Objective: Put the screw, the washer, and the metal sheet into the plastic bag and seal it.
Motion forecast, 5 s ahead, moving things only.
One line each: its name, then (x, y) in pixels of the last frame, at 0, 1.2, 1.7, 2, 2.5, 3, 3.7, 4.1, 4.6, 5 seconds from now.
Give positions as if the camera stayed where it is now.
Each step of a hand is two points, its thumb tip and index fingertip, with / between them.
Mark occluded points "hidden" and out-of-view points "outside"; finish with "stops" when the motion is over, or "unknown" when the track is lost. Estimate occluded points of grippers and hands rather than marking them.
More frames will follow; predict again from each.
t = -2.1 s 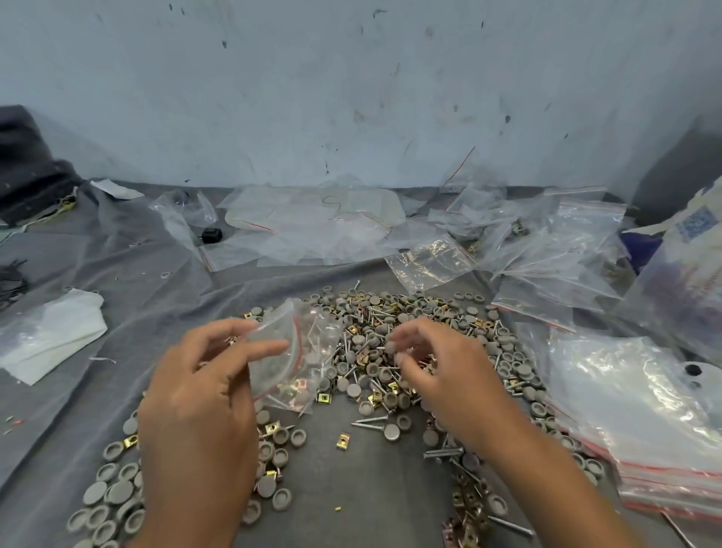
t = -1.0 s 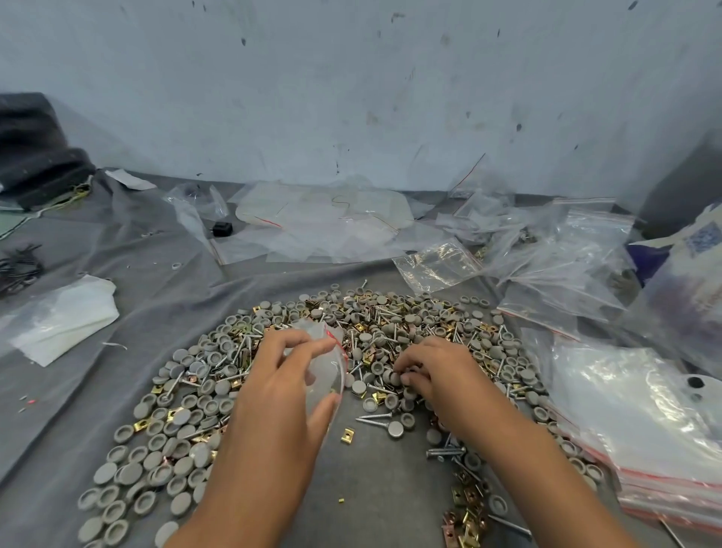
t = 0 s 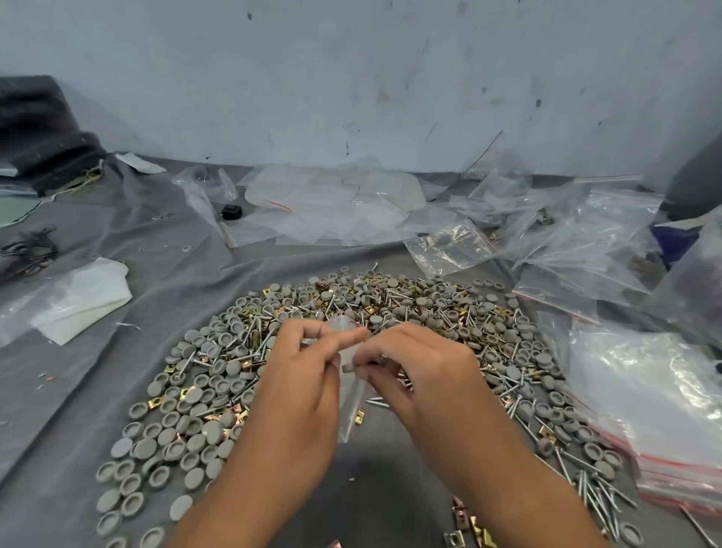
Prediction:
clear zip bag with red strip: (347, 379) (356, 360) (351, 357) (345, 350) (355, 358) (355, 354) (359, 356) (342, 345) (329, 334) (332, 337)
grey round washer: hidden hidden (395, 332) (369, 360) hidden hidden hidden hidden hidden hidden
left hand: (334, 348)/(373, 326) (329, 351)/(358, 327) (324, 362)/(369, 326) (347, 359)/(378, 330) (342, 356)/(369, 321) (336, 359)/(360, 314) (341, 361)/(363, 315) (319, 347)/(341, 298) (307, 342)/(325, 288) (312, 347)/(329, 295)
right hand: (357, 372)/(355, 362) (400, 351)/(396, 328) (397, 336)/(395, 327) (370, 372)/(372, 350) (383, 354)/(372, 326) (411, 400)/(409, 378) (402, 357)/(405, 343) (397, 344)/(397, 332) (377, 390)/(375, 387) (377, 393)/(377, 382)

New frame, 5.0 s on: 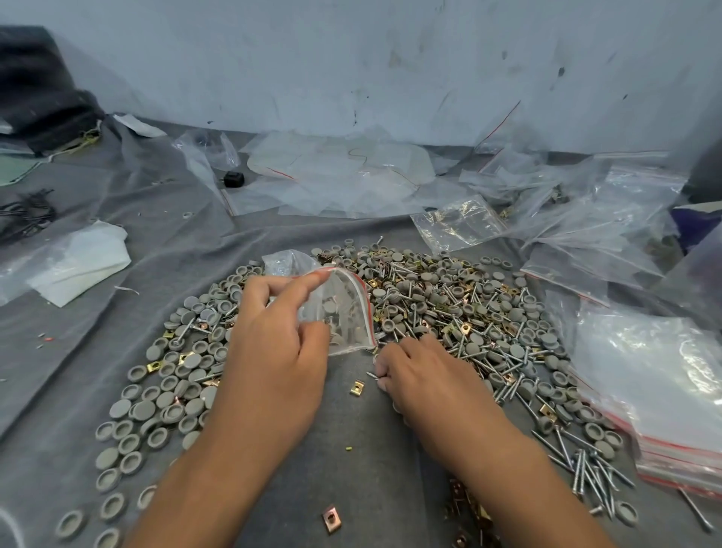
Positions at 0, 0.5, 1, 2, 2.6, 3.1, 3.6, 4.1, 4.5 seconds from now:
clear zip bag with red strip: (333, 305) (347, 314) (341, 314) (342, 312) (344, 316) (346, 317) (353, 316) (329, 299) (324, 300)
silver screw: (373, 376) (383, 283) hidden hidden hidden hidden hidden hidden hidden
left hand: (312, 315)/(331, 262) (334, 320)/(354, 271) (321, 316)/(344, 265) (334, 324)/(352, 272) (328, 319)/(345, 267) (329, 321)/(347, 270) (328, 317)/(349, 264) (303, 305)/(318, 250) (297, 308)/(314, 252)
right hand: (377, 364)/(377, 354) (380, 294)/(373, 262) (418, 359)/(411, 344) (367, 329)/(366, 304) (406, 349)/(408, 339) (422, 312)/(424, 297) (406, 296)/(414, 290) (401, 356)/(404, 343) (372, 358)/(360, 356)

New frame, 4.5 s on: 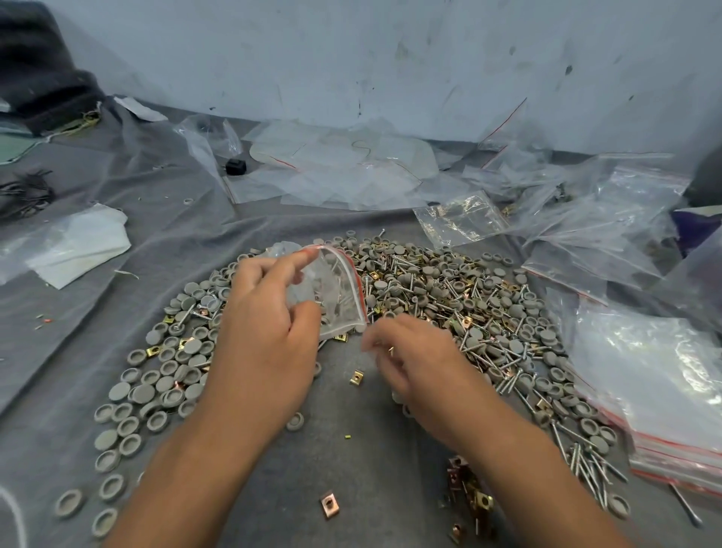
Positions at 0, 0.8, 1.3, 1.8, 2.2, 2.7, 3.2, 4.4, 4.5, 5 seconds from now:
clear zip bag with red strip: (327, 289) (327, 292) (330, 294) (314, 275) (320, 283) (326, 285) (332, 292) (323, 284) (320, 282) (312, 281)
square brass metal clip: (357, 377) (353, 409) hidden hidden hidden hidden hidden hidden hidden hidden
square brass metal clip: hidden hidden hidden hidden hidden (379, 365) (380, 330) hidden hidden hidden
left hand: (300, 296)/(319, 241) (304, 297)/(322, 239) (312, 296)/(327, 240) (284, 286)/(296, 226) (288, 290)/(300, 232) (298, 293)/(309, 234) (307, 298)/(322, 239) (290, 291)/(306, 232) (287, 290)/(304, 233) (278, 288)/(293, 231)
right hand: (373, 349)/(361, 347) (358, 378)/(354, 384) (371, 328)/(372, 324) (397, 308)/(397, 303) (384, 342)/(381, 326) (383, 345)/(387, 341) (384, 324)/(378, 319) (367, 337)/(368, 317) (372, 339)/(375, 315) (348, 333)/(349, 329)

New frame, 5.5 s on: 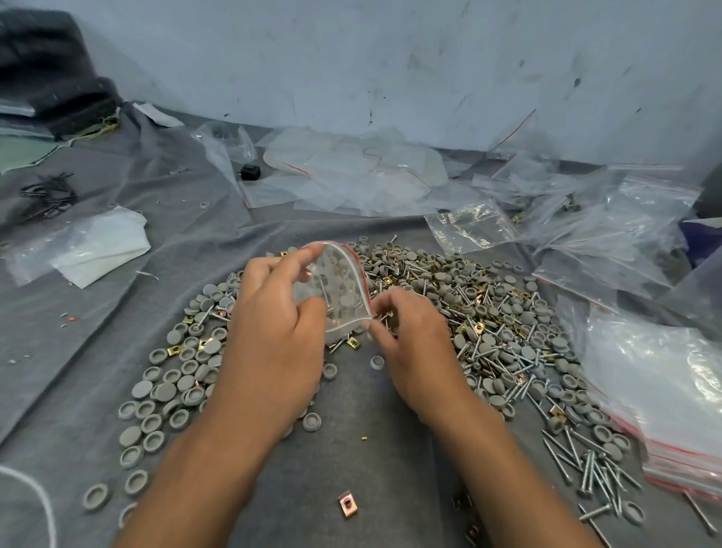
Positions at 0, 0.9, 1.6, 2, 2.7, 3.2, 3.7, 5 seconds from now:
clear zip bag with red strip: (336, 287) (355, 283) (414, 321) (408, 321) (404, 332) (406, 335) (412, 340) (420, 343)
left hand: (305, 293)/(321, 240) (333, 279)/(346, 232) (375, 268)/(348, 247) (437, 327)/(374, 238) (420, 305)/(381, 248) (418, 307)/(381, 248) (427, 312)/(388, 246) (420, 306)/(375, 272)
right hand: (362, 318)/(370, 317) (379, 312)/(380, 297) (492, 277)/(473, 274) (478, 282)/(464, 283) (459, 293)/(480, 272) (451, 303)/(478, 278) (444, 307)/(479, 271) (440, 317)/(477, 266)

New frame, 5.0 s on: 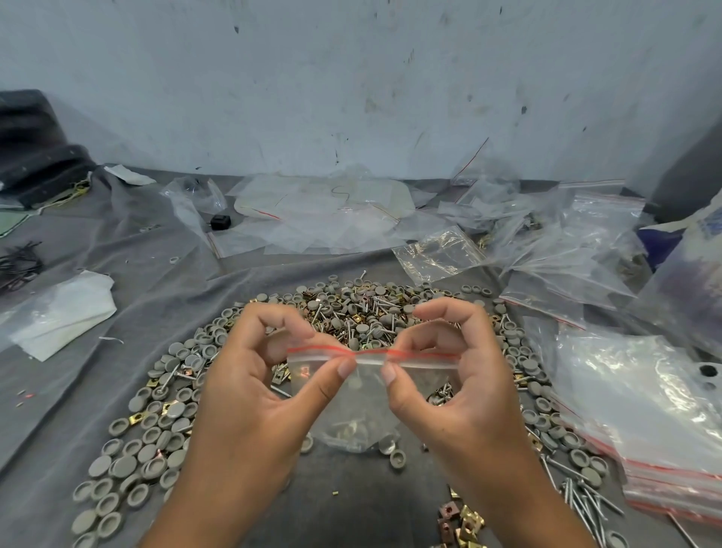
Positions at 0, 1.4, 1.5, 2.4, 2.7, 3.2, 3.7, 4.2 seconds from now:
clear zip bag with red strip: (359, 398) (405, 271) (456, 214) hidden hidden hidden hidden hidden
clear zip bag with red strip: (636, 399) (636, 399) (636, 399) (682, 425) (368, 377) (332, 357) (355, 376) (208, 320)
left hand: (354, 361)/(309, 330) (296, 332)/(269, 287) (296, 331)/(269, 285) (326, 339)/(320, 305) (395, 378)/(383, 371) (374, 382)/(358, 388) (344, 367)/(351, 365) (149, 321)/(157, 283)
right hand: (380, 367)/(411, 312) (442, 197)/(431, 221) (512, 139)/(496, 157) (650, 351)/(642, 362) (379, 333)/(374, 328) (347, 375)/(354, 355) (377, 374)/(380, 339) (268, 480)/(254, 455)

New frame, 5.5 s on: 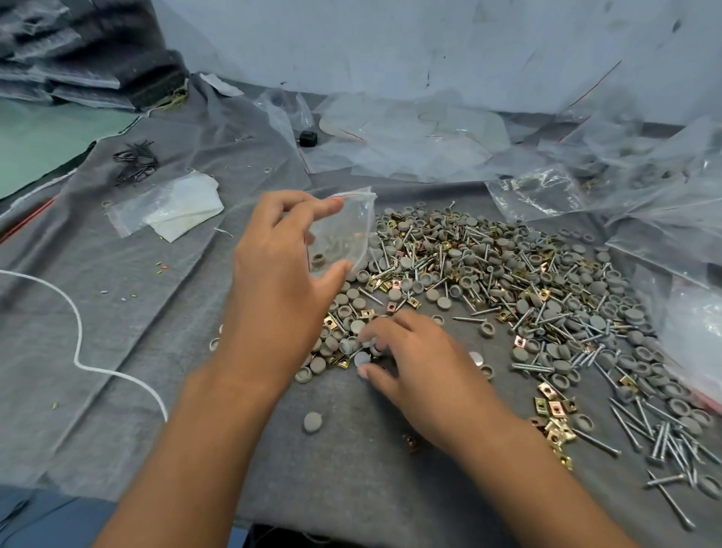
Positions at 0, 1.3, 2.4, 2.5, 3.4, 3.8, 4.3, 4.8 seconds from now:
clear zip bag with red strip: (341, 232) (367, 227) (432, 258) (433, 254) (324, 214) (286, 206) (316, 185) (351, 214)
square brass metal clip: hidden hidden hidden (408, 283) (316, 217) (278, 189) hidden hidden
square brass metal clip: hidden hidden hidden hidden hidden hidden (374, 355) (380, 323)
left hand: (349, 265)/(337, 200) (380, 262)/(360, 189) (424, 298)/(436, 229) (436, 295)/(434, 216) (275, 210)/(288, 186) (265, 203)/(273, 178) (295, 200)/(313, 175) (322, 227)/(354, 209)
right hand: (356, 361)/(354, 331) (370, 368)/(377, 343) (408, 273)/(419, 245) (424, 261)/(440, 234) (357, 358)/(355, 342) (365, 350)/(365, 347) (364, 355)/(363, 337) (384, 311)/(373, 319)

